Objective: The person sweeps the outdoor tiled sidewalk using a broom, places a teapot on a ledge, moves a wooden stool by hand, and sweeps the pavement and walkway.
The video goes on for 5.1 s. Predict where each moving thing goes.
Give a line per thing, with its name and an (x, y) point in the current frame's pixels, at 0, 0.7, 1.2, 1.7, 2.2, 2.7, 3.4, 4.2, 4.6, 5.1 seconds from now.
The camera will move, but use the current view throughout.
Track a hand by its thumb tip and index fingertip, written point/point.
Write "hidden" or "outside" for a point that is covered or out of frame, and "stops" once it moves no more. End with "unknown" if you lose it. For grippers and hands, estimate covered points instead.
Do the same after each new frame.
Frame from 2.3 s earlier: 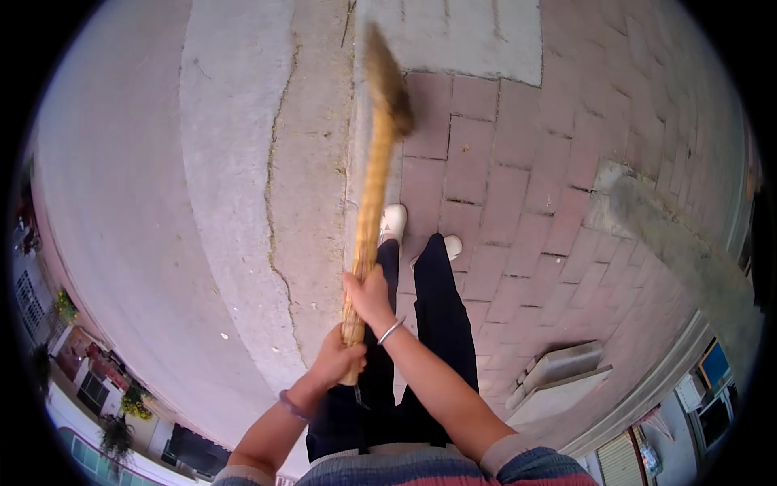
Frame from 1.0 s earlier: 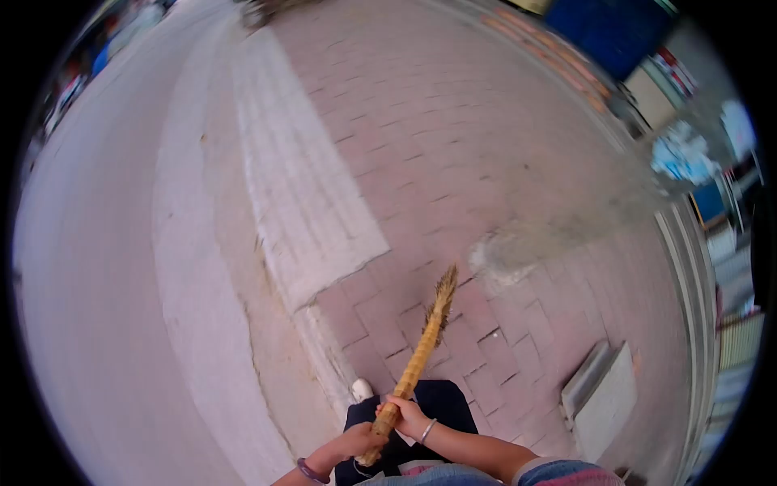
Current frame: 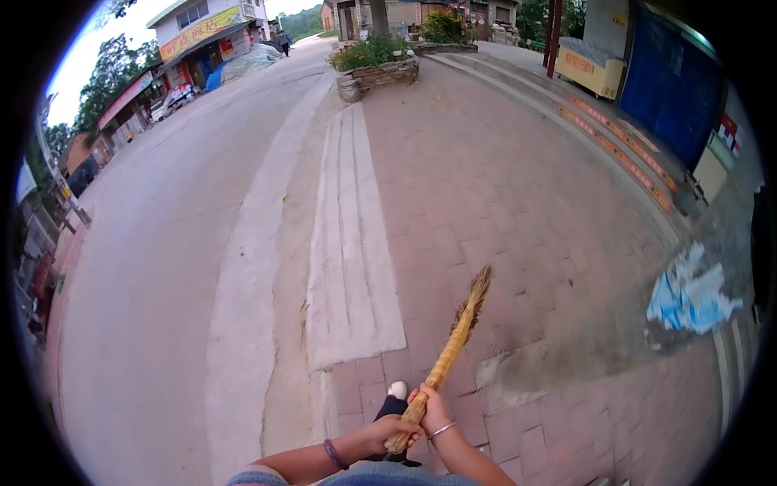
yellow straw broom: (453, 349) (533, 262) (597, 211) (643, 197) (660, 227) (642, 239) (654, 225) (664, 198) (650, 185) (660, 184)
left hand: (418, 428)/(419, 432) (504, 280)/(503, 283) (576, 215)/(574, 219) (627, 195)/(626, 199) (659, 229)/(658, 229) (651, 242)/(650, 243) (659, 230)/(658, 231) (667, 203)/(667, 205) (672, 201)/(671, 202) (672, 189)/(672, 189)
right hand: (421, 386)/(418, 392) (502, 274)/(498, 278) (572, 216)/(569, 218) (627, 201)/(626, 203) (651, 230)/(651, 231) (637, 248)/(637, 251) (650, 234)/(650, 236) (661, 207)/(661, 210) (661, 197)/(660, 199) (664, 192)/(665, 194)

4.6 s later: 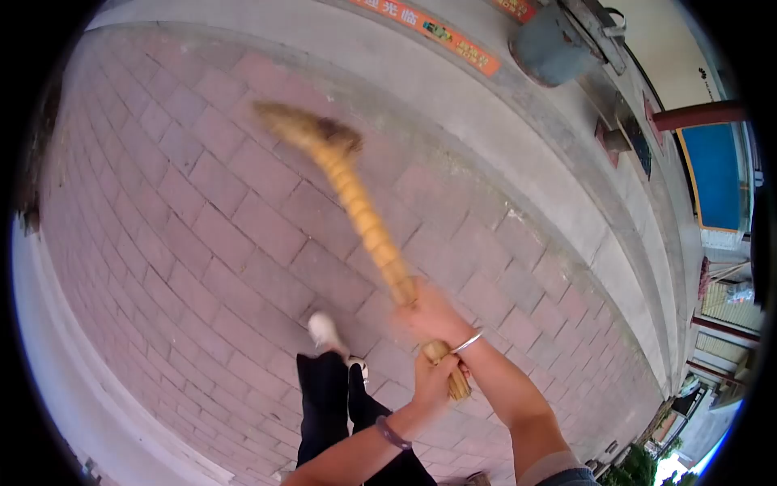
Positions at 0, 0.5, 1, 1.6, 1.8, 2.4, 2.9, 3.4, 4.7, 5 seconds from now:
yellow straw broom: (354, 203) (441, 104) (326, 101) (316, 297) (228, 339) (230, 396) (257, 439) (232, 467) outside (226, 476)
left hand: (460, 349)/(458, 343) (501, 210)/(500, 211) (361, 197)/(363, 200) (326, 406)/(328, 396) (280, 438)/(277, 430) (266, 476)/(266, 469) outside outside outside outside
right hand: (403, 303)/(409, 286) (459, 175)/(466, 176) (338, 170)/(345, 169) (319, 354)/(323, 357) (257, 406)/(259, 403) (252, 445)/(255, 445) (267, 466)/(270, 467) outside outside outside

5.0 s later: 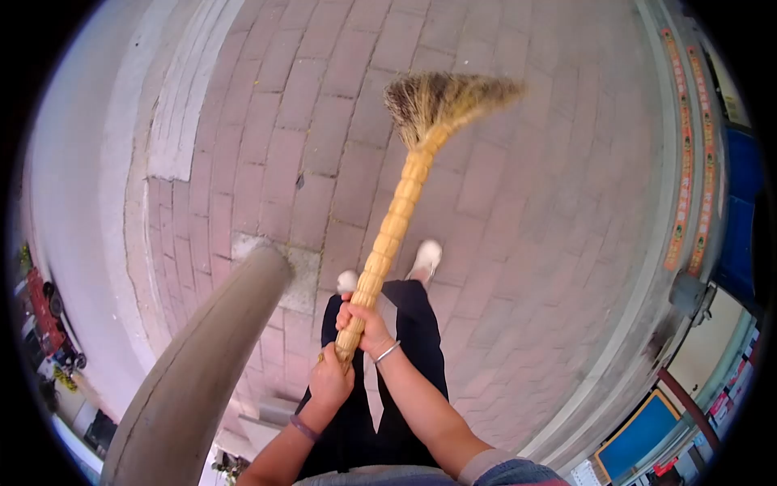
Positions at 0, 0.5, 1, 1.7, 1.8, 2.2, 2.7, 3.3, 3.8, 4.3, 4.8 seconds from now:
yellow straw broom: (407, 194) (404, 109) (359, 256) (358, 223) (353, 231) (369, 367) (373, 291) (384, 310) (411, 386) (367, 270) (343, 188)
left hand: (349, 365)/(334, 347) (441, 318)/(412, 301) (527, 310)/(509, 312) (495, 274)/(484, 276) (511, 293)/(497, 294) (440, 341)/(438, 345) (514, 326)/(503, 328) (480, 308)/(474, 308) (459, 351)/(455, 350) (517, 297)/(504, 294) (467, 173)/(455, 173)
right hand: (349, 309)/(344, 299) (410, 260)/(403, 252) (456, 312)/(454, 308) (434, 253)/(433, 250) (448, 273)/(445, 268) (407, 361)/(414, 359) (453, 320)/(452, 315) (431, 310)/(436, 308) (440, 371)/(447, 367) (453, 294)/(453, 288) (406, 194)/(414, 190)

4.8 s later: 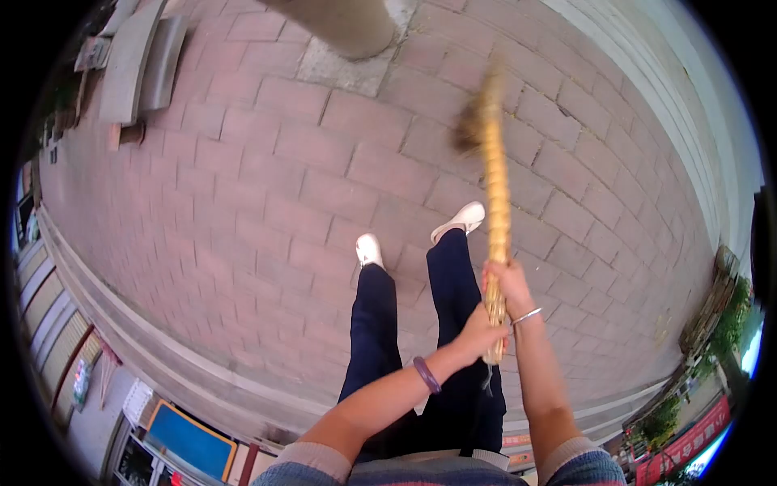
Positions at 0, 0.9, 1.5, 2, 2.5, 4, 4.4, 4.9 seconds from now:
yellow straw broom: (497, 194) (505, 30) outside outside (653, 15) (600, 68) (583, 72) (600, 111)
left hand: (504, 330)/(502, 316) (576, 151)/(573, 145) (569, 17)/(566, 18) outside (634, 10)/(623, 7) outside outside (565, 10)/(563, 15)
right hand: (483, 262)/(484, 268) (516, 92)/(516, 100) outside/(510, 1) outside outside outside (550, 15)/(545, 14) (582, 42)/(577, 42)

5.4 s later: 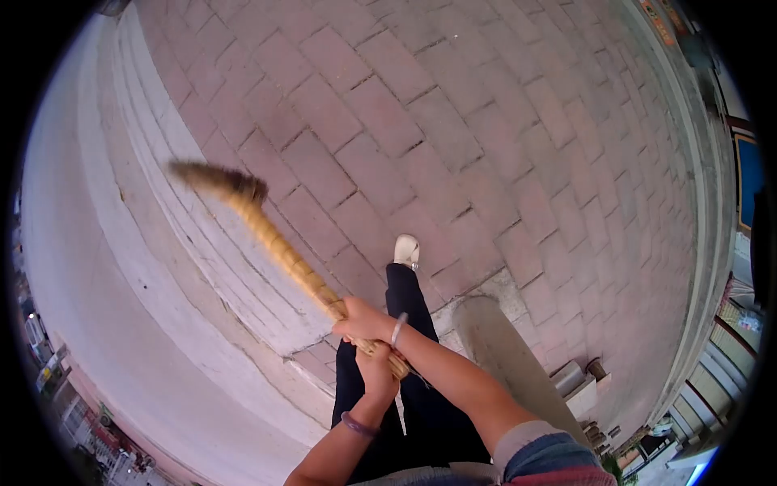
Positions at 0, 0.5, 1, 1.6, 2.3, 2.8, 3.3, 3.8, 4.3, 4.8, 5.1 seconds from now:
yellow straw broom: (276, 245) (495, 151) (410, 122) (332, 95) (397, 18) outside outside outside outside outside outside
left hand: (393, 341)/(387, 333) (473, 243)/(472, 244) (470, 288)/(461, 276) (264, 268)/(266, 266) (288, 237)/(286, 238) (288, 121)/(292, 126) (258, 113)/(260, 127) outside outside outside outside
right hand: (341, 323)/(346, 318) (457, 215)/(458, 220) (436, 246)/(439, 238) (341, 178)/(348, 178) (374, 71)/(377, 81) outside (408, 13)/(412, 17) outside outside outside outside

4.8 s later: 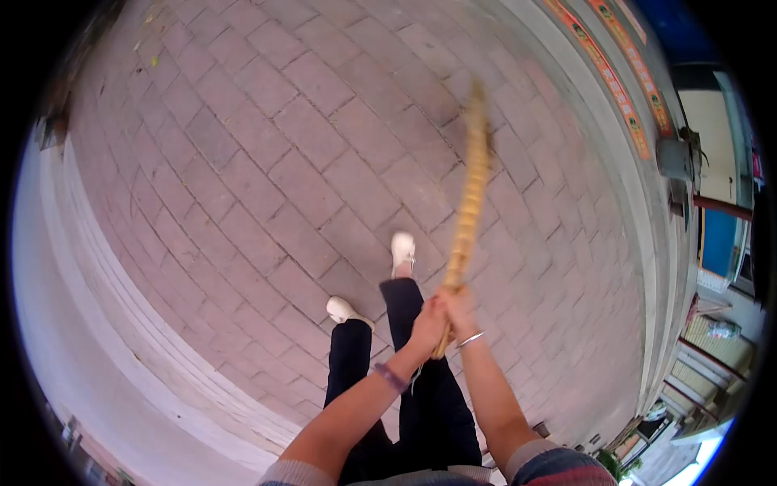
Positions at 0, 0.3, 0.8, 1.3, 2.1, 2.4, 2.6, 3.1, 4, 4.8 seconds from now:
yellow straw broom: (470, 207) (473, 181) (464, 132) (386, 150) (281, 141) (293, 140) (310, 182) (187, 317) (163, 330) (133, 240)
left hand: (441, 300)/(443, 302) (447, 247)/(456, 256) (499, 252)/(495, 249) (433, 240)/(443, 238) (340, 197)/(355, 190) (371, 238)/(371, 235) (331, 278)/(330, 277) (284, 400)/(279, 388) (212, 405)/(212, 397) (149, 315)/(152, 310)
right hand: (439, 289)/(442, 289) (442, 249)/(445, 255) (486, 237)/(491, 232) (422, 228)/(426, 227) (329, 195)/(331, 194) (346, 213)/(353, 209) (316, 236)/(320, 239) (229, 379)/(231, 372) (196, 366)/(199, 365) (150, 278)/(152, 279)

